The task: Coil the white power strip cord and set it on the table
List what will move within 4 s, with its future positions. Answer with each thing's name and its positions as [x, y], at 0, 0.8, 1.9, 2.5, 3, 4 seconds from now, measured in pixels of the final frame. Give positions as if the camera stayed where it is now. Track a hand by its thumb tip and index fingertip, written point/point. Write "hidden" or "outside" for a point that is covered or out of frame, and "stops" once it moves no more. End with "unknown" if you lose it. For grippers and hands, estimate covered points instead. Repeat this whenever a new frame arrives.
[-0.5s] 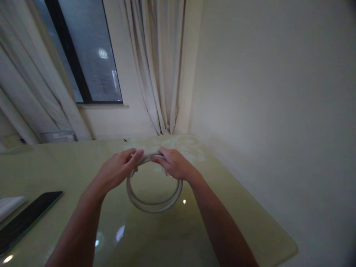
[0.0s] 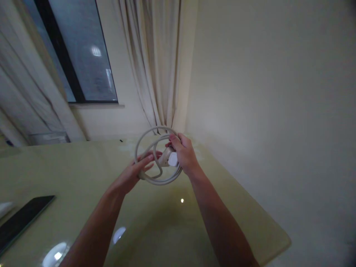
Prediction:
white power strip with cord: [160, 156] [181, 165] [195, 163] [196, 164] [196, 164] hidden
left hand: [153, 157]/[159, 155] [164, 156]/[168, 159] [177, 163]/[175, 157] [163, 190]/[165, 191] [152, 190]/[143, 203] [144, 181]/[142, 189]
right hand: [170, 133]/[169, 141] [184, 150]/[185, 153] [192, 155]/[191, 153] [167, 187]/[163, 181] [167, 184]/[166, 178] unknown

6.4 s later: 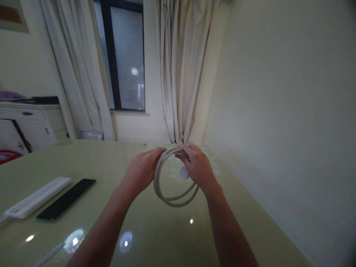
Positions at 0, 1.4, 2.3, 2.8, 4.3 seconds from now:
white power strip with cord: [176, 177] [171, 156] [168, 164] [172, 171] [168, 169]
left hand: [160, 158]/[166, 152] [137, 147]/[138, 145] [146, 137]/[154, 139] [144, 138]/[151, 140] [161, 153]/[162, 153]
right hand: [176, 154]/[175, 148] [201, 138]/[202, 140] [181, 152]/[176, 157] [178, 167]/[173, 175] [174, 154]/[170, 154]

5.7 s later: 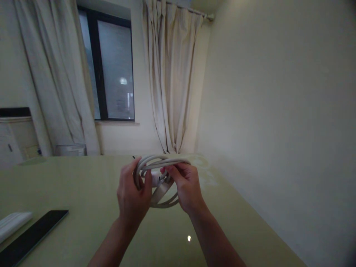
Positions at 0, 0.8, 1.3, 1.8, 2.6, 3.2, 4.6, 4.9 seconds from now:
white power strip with cord: [160, 180] [146, 182] [162, 191] [156, 189] [162, 204] [164, 197] [111, 198] [111, 198]
left hand: [148, 170]/[139, 159] [134, 175]/[124, 165] [144, 170]/[140, 170] [137, 169]/[128, 163] [125, 161]/[129, 161] [124, 168]/[121, 165] [126, 182]/[123, 179] [156, 210]/[154, 216]
right hand: [165, 164]/[161, 168] [149, 183]/[144, 183] [161, 170]/[158, 178] [152, 193]/[148, 199] [178, 211]/[182, 223] [188, 192]/[187, 200] [169, 209]/[168, 211] [169, 210]/[167, 212]

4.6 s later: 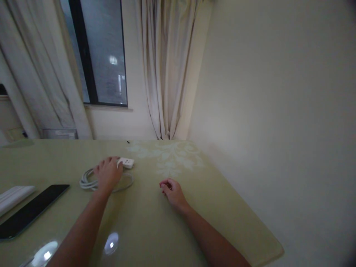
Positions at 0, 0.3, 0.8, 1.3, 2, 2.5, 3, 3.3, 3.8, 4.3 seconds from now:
white power strip with cord: [109, 175] [108, 175] [108, 175] [129, 176] [159, 178] [159, 188] [153, 186] [156, 186] [160, 188] [163, 196]
left hand: [121, 163]/[119, 160] [149, 185]/[147, 190] [131, 183]/[129, 189] unknown
right hand: [161, 184]/[160, 186] [161, 185]/[159, 186] [161, 184]/[169, 190] [162, 184]/[168, 191] [156, 184]/[153, 191] [160, 186]/[154, 188] [161, 182]/[163, 188] [169, 177]/[169, 186] [162, 182]/[165, 179] [164, 186]/[167, 181]

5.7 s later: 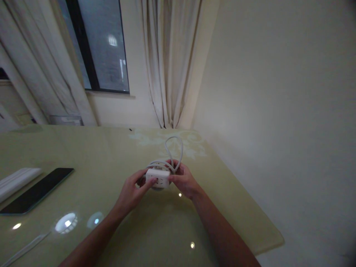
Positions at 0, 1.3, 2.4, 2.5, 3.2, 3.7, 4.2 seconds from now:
white power strip with cord: [161, 173] [163, 175] [160, 173] [160, 173] [162, 169] [161, 169] [161, 185]
left hand: [155, 178]/[155, 172] [156, 183]/[151, 173] [152, 176]/[148, 170] [152, 176]/[147, 172] [153, 176]/[148, 176] [150, 173]/[148, 171] [156, 179]/[152, 185]
right hand: [168, 178]/[168, 164] [169, 180]/[165, 173] [164, 176]/[165, 169] [162, 176]/[164, 170] [159, 179]/[158, 173] [158, 181]/[159, 176] [163, 174]/[165, 176]

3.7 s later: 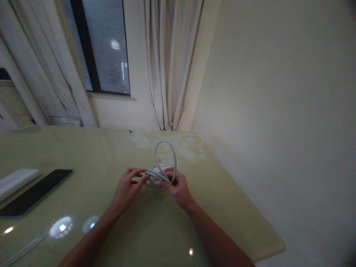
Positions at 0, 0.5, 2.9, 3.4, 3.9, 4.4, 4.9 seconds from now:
white power strip with cord: [160, 172] [160, 189] [153, 202] [145, 197] [155, 199] [168, 189] [170, 166]
left hand: [150, 176]/[147, 173] [155, 182]/[151, 189] [119, 166]/[112, 163] [110, 165]/[104, 164] [121, 169]/[123, 173] [144, 163]/[147, 165] [155, 132]/[158, 138]
right hand: [158, 184]/[158, 179] [163, 178]/[165, 180] [182, 176]/[188, 178] [189, 164]/[191, 159] [184, 171]/[185, 164] [152, 173]/[146, 179] [154, 142]/[147, 146]

